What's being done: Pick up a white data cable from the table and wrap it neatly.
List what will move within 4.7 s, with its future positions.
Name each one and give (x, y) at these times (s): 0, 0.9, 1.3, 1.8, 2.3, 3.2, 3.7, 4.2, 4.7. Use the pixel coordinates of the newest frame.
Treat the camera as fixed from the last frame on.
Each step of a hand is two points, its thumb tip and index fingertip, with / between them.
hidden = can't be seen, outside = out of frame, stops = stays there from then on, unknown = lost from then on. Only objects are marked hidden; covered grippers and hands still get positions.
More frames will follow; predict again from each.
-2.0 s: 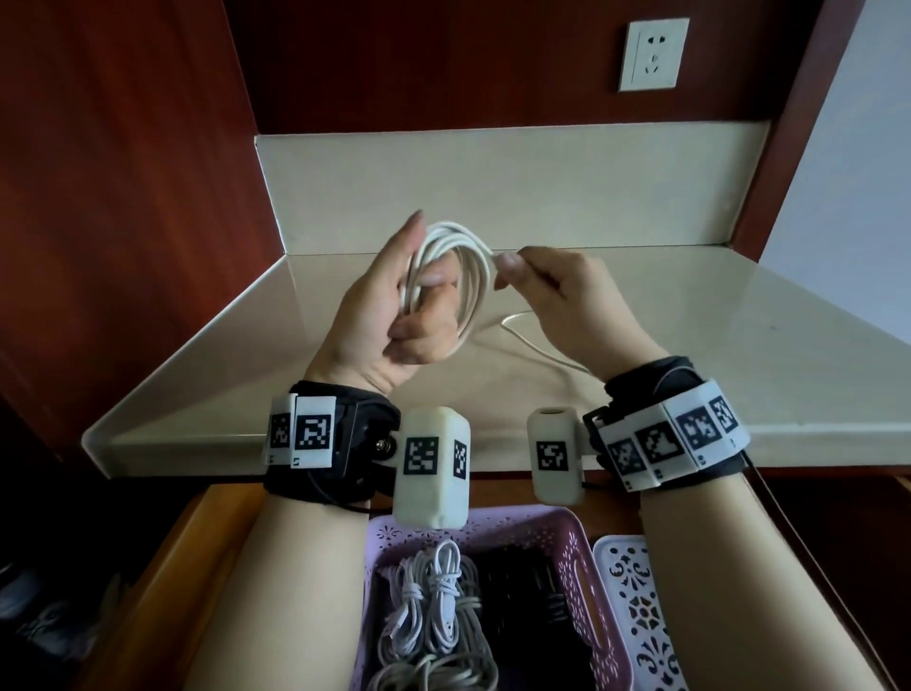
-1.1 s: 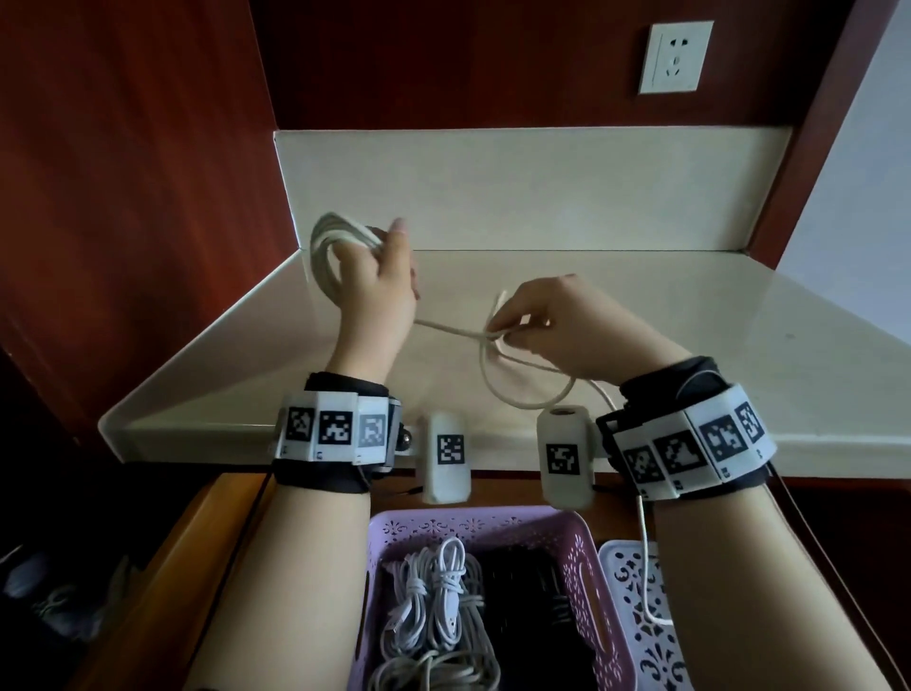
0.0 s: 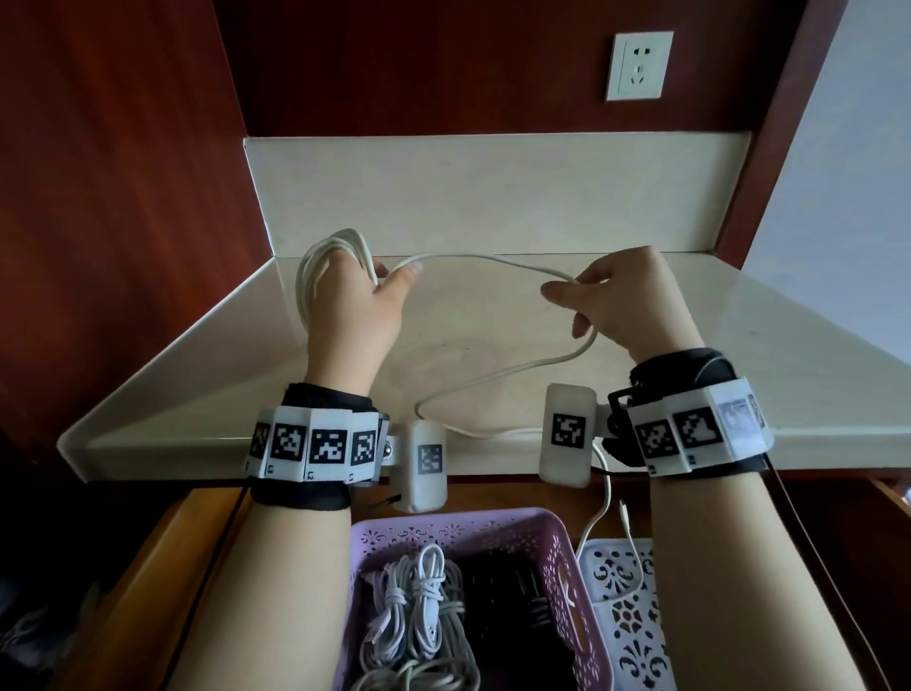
white data cable: (337, 268) (421, 316) (470, 348) (344, 283) (306, 269) (472, 326) (467, 349) (375, 266) (348, 278)
left hand: (411, 252)/(378, 270) (459, 324)/(430, 333) (501, 336)/(476, 378) (278, 218)/(303, 251) (352, 243)/(362, 287) (500, 363)/(468, 373) (491, 360)/(473, 374) (330, 220)/(315, 241) (336, 221)/(342, 253)
right hand: (549, 283)/(571, 315) (590, 229)/(577, 208) (557, 258)/(533, 264) (475, 335)/(466, 348) (473, 310)/(487, 315) (489, 301)/(510, 290) (495, 282)/(521, 284) (506, 308)/(508, 323) (473, 337)/(466, 349)

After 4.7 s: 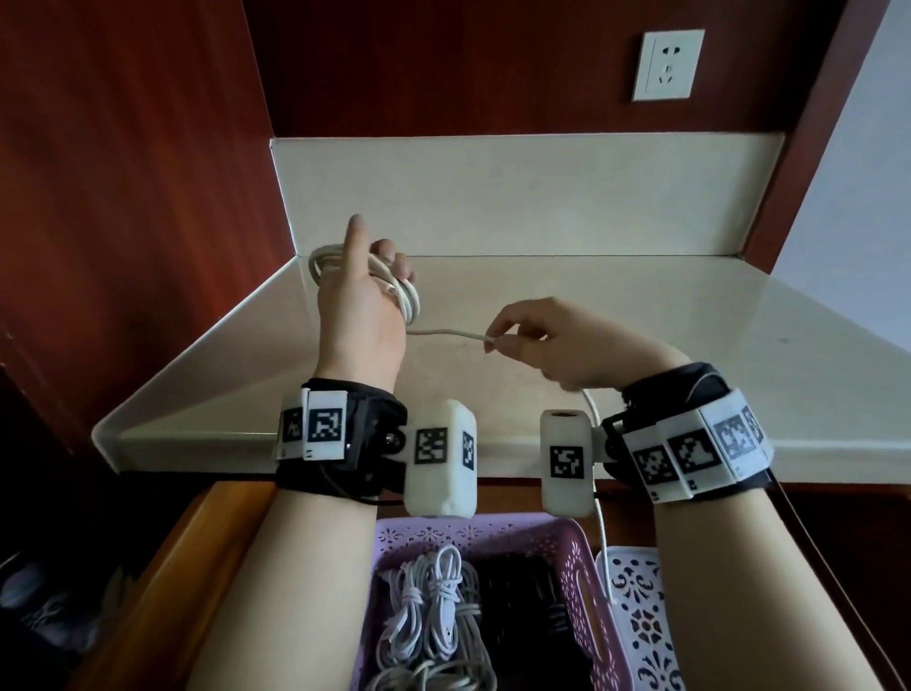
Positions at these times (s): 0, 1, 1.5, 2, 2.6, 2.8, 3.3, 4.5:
white data cable: (373, 278) (481, 321) (480, 317) (469, 319) (472, 353) (483, 354) (497, 338) (522, 326)
left hand: (363, 222)/(369, 253) (531, 302)/(485, 349) (523, 327)/(484, 355) (479, 338)/(423, 332) (508, 325)/(476, 359) (520, 346)/(497, 321) (517, 390)/(552, 381) (540, 354)/(532, 277)
right hand: (496, 339)/(488, 351) (503, 305)/(545, 312) (529, 251)/(543, 254) (485, 327)/(461, 298) (502, 342)/(508, 339) (513, 329)/(514, 326) (540, 314)/(532, 308) (534, 280)/(563, 303)

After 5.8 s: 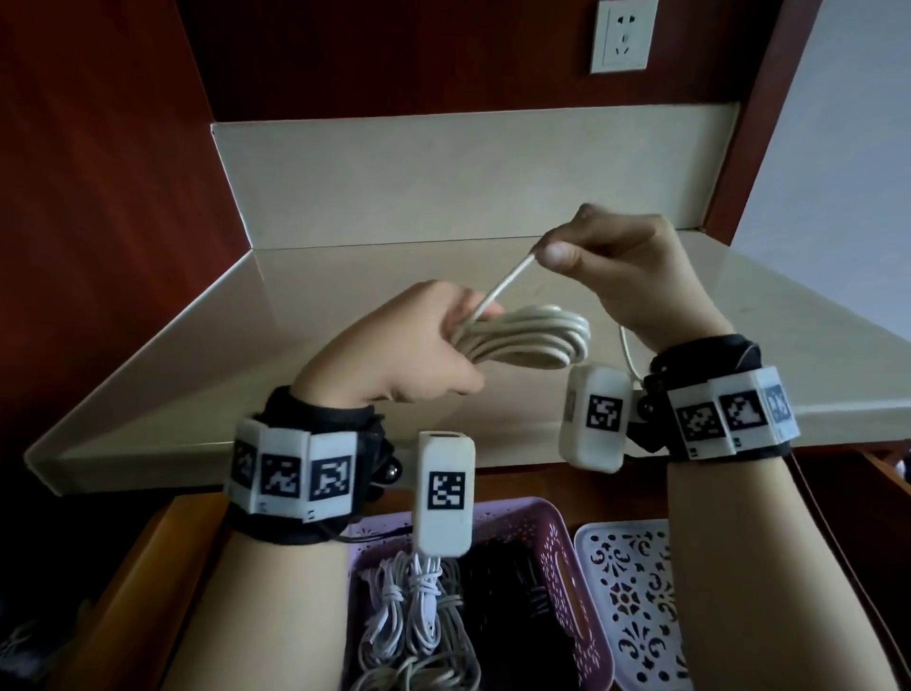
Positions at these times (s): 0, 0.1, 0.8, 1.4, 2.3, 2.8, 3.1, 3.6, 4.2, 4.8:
white data cable: (505, 338) (489, 299) (412, 249) (428, 287) (465, 286) (421, 265) (440, 274) (467, 302) (468, 269) (450, 284)
left hand: (474, 379)/(491, 367) (467, 357)/(474, 339) (446, 298)/(410, 291) (396, 309)/(401, 315) (463, 327)/(476, 284) (422, 300)/(423, 286) (405, 298)/(423, 292) (422, 293)/(430, 293) (449, 327)/(474, 273) (413, 265)/(438, 278)
right hand: (527, 247)/(529, 246) (510, 269)/(514, 269) (487, 264)/(475, 279) (455, 315)/(466, 333) (486, 257)/(511, 272) (435, 295)/(473, 328) (449, 309)/(472, 327) (456, 274)/(471, 278) (483, 281)/(483, 303) (462, 272)/(466, 297)

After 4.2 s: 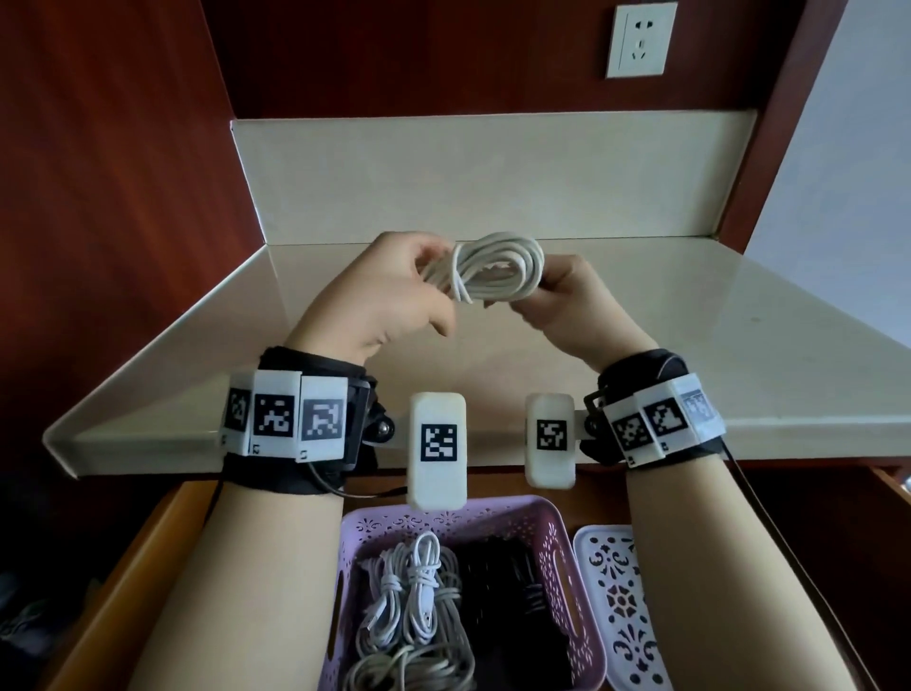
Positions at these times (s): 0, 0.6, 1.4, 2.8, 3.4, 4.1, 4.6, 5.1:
white data cable: (477, 269) (458, 283) (438, 220) (430, 267) (414, 258) (440, 278) (462, 302) (462, 310)
left hand: (455, 326)/(482, 273) (422, 264)/(447, 278) (461, 221)/(455, 230) (412, 218)/(459, 229) (388, 223)/(438, 220) (425, 236)/(457, 242) (462, 252)/(489, 273) (460, 261)/(490, 278)
right hand: (491, 282)/(491, 303) (471, 272)/(473, 297) (478, 235)/(525, 285) (474, 215)/(475, 201) (463, 253)/(486, 265) (478, 251)/(504, 271) (504, 268)/(504, 283) (491, 276)/(502, 286)

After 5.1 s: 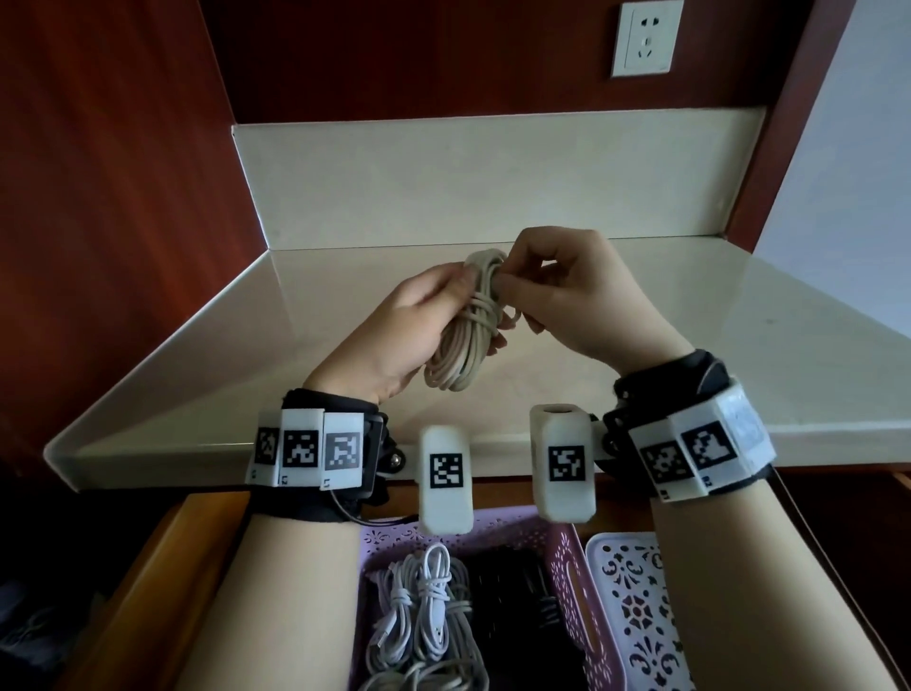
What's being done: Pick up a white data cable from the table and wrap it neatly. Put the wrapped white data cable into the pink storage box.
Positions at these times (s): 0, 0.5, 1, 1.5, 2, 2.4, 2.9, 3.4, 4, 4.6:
white data cable: (471, 318) (486, 308) (487, 294) (502, 337) (345, 346) (331, 490) outside outside (463, 683) outside
left hand: (469, 267)/(500, 284) (485, 256)/(509, 256) (448, 256)/(477, 257) (474, 304)/(475, 304) (413, 284)/(395, 307) (412, 346)/(388, 372) (485, 540)/(450, 562) (470, 625)/(468, 608) (462, 586)/(441, 598) (460, 582)/(444, 604)
right hand: (501, 282)/(513, 293) (500, 234)/(522, 266) (469, 322)/(467, 242) (519, 346)/(486, 330) (420, 340)/(421, 290) (422, 389)/(433, 361) (491, 607)/(500, 583) (502, 617)/(504, 599) (473, 626)/(476, 587) (481, 635)/(511, 649)

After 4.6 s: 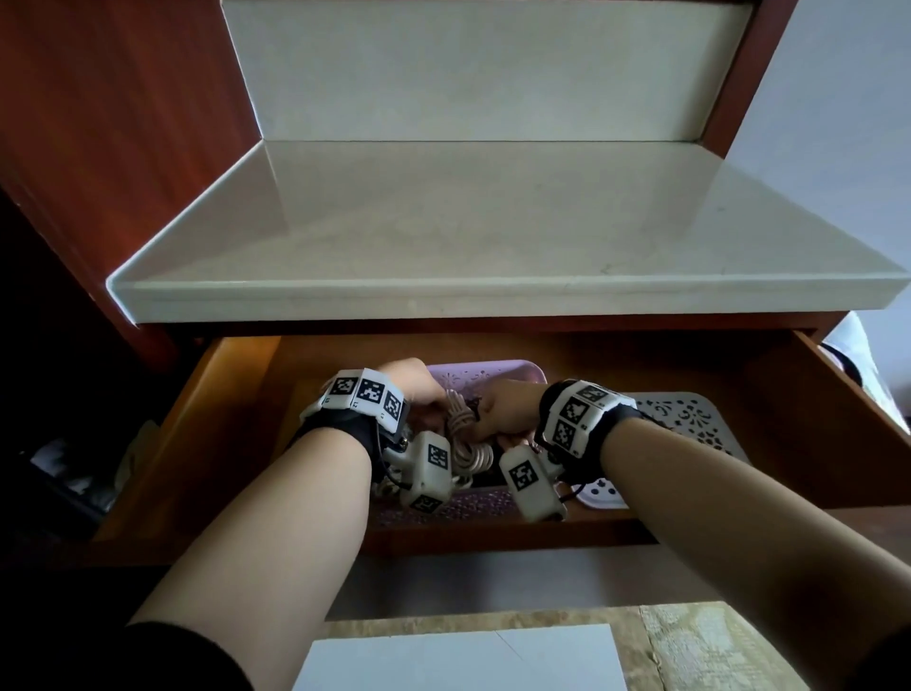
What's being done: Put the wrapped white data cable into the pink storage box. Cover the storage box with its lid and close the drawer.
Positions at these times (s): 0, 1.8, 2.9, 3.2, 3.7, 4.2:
white data cable: (464, 433) (482, 508) stops
perforated storage box lid: (662, 445) (688, 491) (606, 347) (579, 353) (555, 408) (475, 408)
left hand: (450, 405)/(438, 417) (634, 391)/(593, 417) (467, 270)/(473, 302) (448, 319)/(455, 334) (438, 387)/(441, 368) (380, 398)/(370, 388)
right hand: (466, 434)/(489, 437) (714, 437)/(712, 429) (695, 267)/(706, 290) (668, 273)/(693, 293) (604, 347)/(603, 353) (561, 389)/(558, 393)

